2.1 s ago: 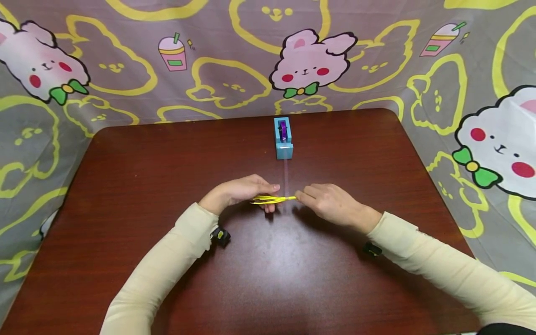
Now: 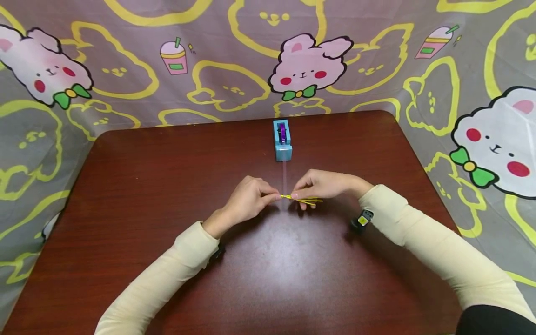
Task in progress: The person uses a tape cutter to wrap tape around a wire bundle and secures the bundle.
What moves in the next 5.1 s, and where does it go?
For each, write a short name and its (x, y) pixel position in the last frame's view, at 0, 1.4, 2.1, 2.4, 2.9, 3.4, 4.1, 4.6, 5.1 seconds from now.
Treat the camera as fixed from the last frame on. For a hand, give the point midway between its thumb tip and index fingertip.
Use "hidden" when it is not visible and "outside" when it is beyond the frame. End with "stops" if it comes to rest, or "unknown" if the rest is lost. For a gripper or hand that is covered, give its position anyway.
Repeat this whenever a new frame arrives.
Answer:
yellow wire bundle: (288, 196) (289, 195) (288, 195) (287, 194) (288, 192) (288, 192) (292, 187) stops
left hand: (281, 198) (283, 197) (282, 197) (279, 191) (280, 194) (282, 195) (285, 191) stops
right hand: (294, 202) (298, 201) (296, 199) (296, 199) (297, 194) (299, 190) (303, 185) (298, 195) (295, 174)

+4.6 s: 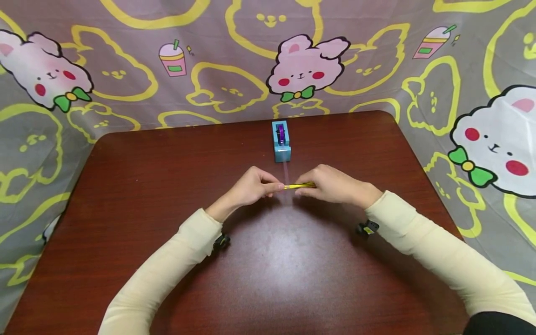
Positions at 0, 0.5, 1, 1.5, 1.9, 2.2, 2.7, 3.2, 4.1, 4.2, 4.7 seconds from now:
right hand: (296, 195) (293, 175) (299, 190) (302, 192) (302, 191) (302, 190) (303, 190) (304, 186) (300, 186) (298, 188) (297, 178)

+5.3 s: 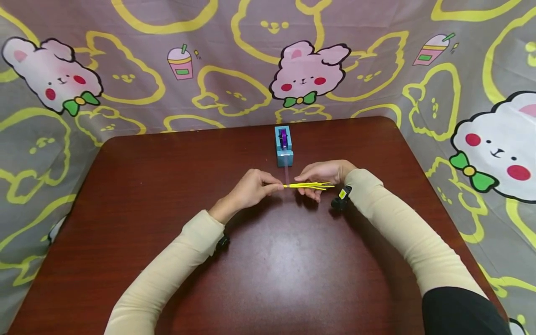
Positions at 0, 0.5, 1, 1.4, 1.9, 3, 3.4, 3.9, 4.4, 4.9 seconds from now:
right hand: (299, 188) (300, 190) (299, 188) (299, 187) (299, 184) (296, 183) (293, 185) (290, 168) (292, 177) (295, 182)

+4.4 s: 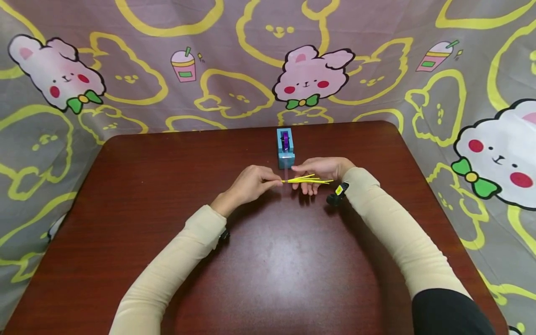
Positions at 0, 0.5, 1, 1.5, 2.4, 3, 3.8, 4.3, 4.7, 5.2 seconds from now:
right hand: (293, 179) (296, 185) (298, 183) (298, 183) (297, 182) (298, 181) (297, 165) (302, 170) (303, 177) (303, 175)

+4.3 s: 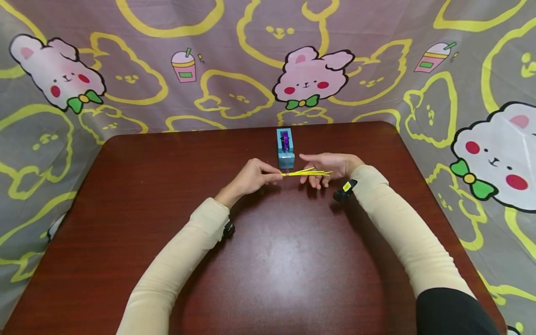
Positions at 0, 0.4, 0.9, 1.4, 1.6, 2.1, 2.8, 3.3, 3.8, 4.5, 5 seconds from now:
left hand: (282, 177) (282, 176) (283, 174) (276, 162) (275, 161) (281, 170) (281, 173) (281, 170) (282, 169) (282, 168) (281, 164)

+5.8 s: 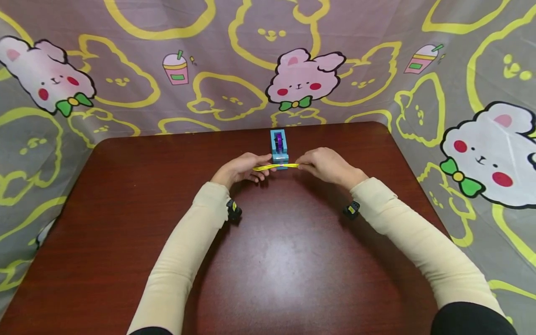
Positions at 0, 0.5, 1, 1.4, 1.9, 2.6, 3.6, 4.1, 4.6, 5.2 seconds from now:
right hand: (297, 168) (298, 168) (296, 164) (292, 154) (292, 164) (293, 164) (284, 163) stops

